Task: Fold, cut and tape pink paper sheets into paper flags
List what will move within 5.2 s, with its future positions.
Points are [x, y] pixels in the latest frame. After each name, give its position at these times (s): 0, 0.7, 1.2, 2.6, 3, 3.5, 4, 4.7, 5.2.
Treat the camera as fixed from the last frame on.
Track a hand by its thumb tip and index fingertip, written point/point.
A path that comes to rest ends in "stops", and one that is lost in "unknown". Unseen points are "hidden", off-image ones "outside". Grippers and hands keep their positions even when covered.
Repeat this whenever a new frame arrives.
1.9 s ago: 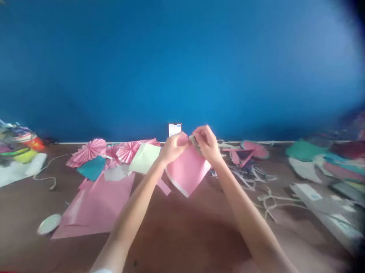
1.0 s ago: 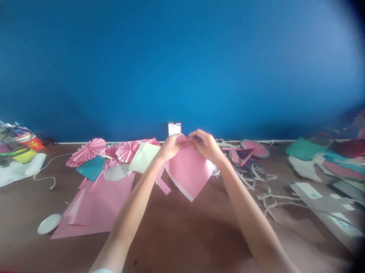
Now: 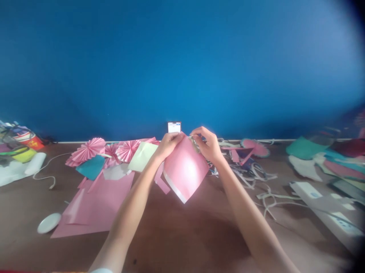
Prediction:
pink paper sheet with taped edge: [185, 169] [185, 167] [186, 166] [186, 159] [186, 155] [186, 154] [186, 157] stops
pale strip of tape: [195, 144] [195, 142] [193, 137] [191, 132] [189, 134] [192, 133] stops
left hand: [185, 133]/[182, 143] [183, 133]/[181, 143] [181, 134]/[179, 142] [186, 138]/[185, 143] [183, 138]/[184, 139] [186, 139]/[187, 143] [188, 138]/[191, 140] stops
right hand: [195, 135]/[191, 138] [196, 135]/[192, 136] [200, 132]/[196, 134] [197, 134]/[196, 124] [188, 139]/[191, 133] [191, 137]/[197, 142] [193, 135]/[195, 141] stops

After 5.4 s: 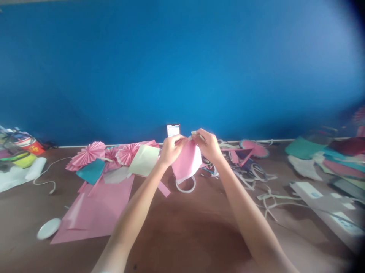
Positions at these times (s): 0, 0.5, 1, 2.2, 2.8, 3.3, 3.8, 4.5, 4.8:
pink paper sheet with taped edge: [186, 160] [186, 159] [187, 158] [185, 164] [188, 165] [184, 157] [190, 163] [175, 162] [175, 161]
pale strip of tape: [194, 133] [198, 133] [201, 133] [195, 136] [198, 136] [209, 132] [223, 128] [237, 128] [240, 128]
left hand: [188, 139]/[191, 141] [188, 138]/[189, 140] [187, 139]/[188, 141] [189, 142]/[189, 146] [192, 143]/[193, 144] [189, 143]/[190, 145] [188, 145]/[188, 148] [174, 147]/[175, 149] [175, 146]/[178, 145]
right hand: [194, 135]/[197, 141] [198, 133]/[199, 138] [199, 131]/[200, 137] [197, 134]/[192, 134] [202, 134]/[198, 131] [220, 127]/[216, 125] [234, 121]/[233, 121] [253, 117]/[251, 122] [248, 120]/[253, 121]

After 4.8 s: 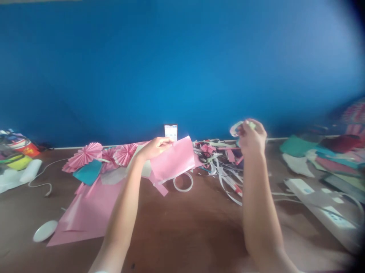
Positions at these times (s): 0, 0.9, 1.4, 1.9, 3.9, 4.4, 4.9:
pink paper sheet with taped edge: [173, 161] [179, 150] [193, 149] [167, 145] hidden hidden [125, 194]
left hand: [172, 146]/[176, 145] [172, 137]/[175, 137] [198, 154]/[194, 145] [170, 140]/[164, 145] [185, 158]/[190, 149] [176, 156]/[178, 152] unknown
right hand: [244, 120]/[249, 120] [179, 138]/[171, 141] [194, 137]/[194, 144] [173, 145]/[162, 143] [195, 144]/[193, 149] unknown

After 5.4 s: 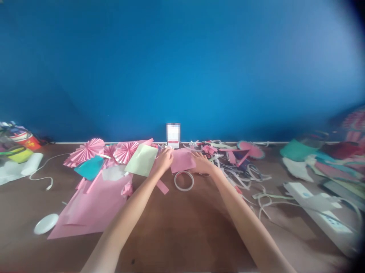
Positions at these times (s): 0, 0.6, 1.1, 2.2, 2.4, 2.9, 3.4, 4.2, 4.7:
plain pink paper square: [182, 160] [189, 155] [204, 135] [197, 159] [196, 161] [198, 157] [203, 149] [201, 166] [203, 158]
left hand: [171, 154]/[174, 150] [167, 152]/[169, 150] [168, 152]/[171, 150] [167, 144]/[171, 143] [176, 144]/[177, 145] [169, 147]/[166, 142] [168, 146]/[168, 142] unknown
right hand: [189, 171]/[187, 152] [195, 152]/[195, 156] [219, 135]/[215, 134] [208, 145]/[204, 146] [206, 146]/[203, 148] [209, 144]/[207, 145] [217, 141]/[213, 141] [207, 148]/[201, 150] [213, 144]/[210, 145]

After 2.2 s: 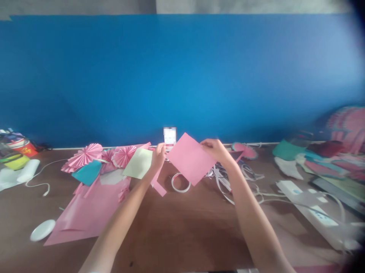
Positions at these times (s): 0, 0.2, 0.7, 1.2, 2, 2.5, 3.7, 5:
plain pink paper square: [191, 159] [190, 161] [192, 157] [196, 149] [193, 164] [195, 157] hidden [170, 166]
left hand: [164, 146]/[168, 146] [173, 146]/[174, 148] [166, 150]/[163, 145] [166, 148]/[165, 145] unknown
right hand: [203, 147]/[200, 147] [201, 148]/[198, 149] [204, 146]/[202, 146] [211, 143]/[207, 142] [201, 149]/[196, 151] [207, 145]/[204, 146] [215, 159]/[213, 159] [213, 155]/[211, 152]

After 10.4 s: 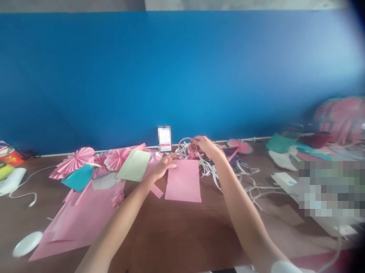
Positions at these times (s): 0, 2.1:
white tape roll: [188, 148] [172, 153]
left hand: [177, 166]/[179, 154] [174, 157]/[175, 160]
right hand: [192, 141]/[191, 143] [175, 156]/[172, 147]

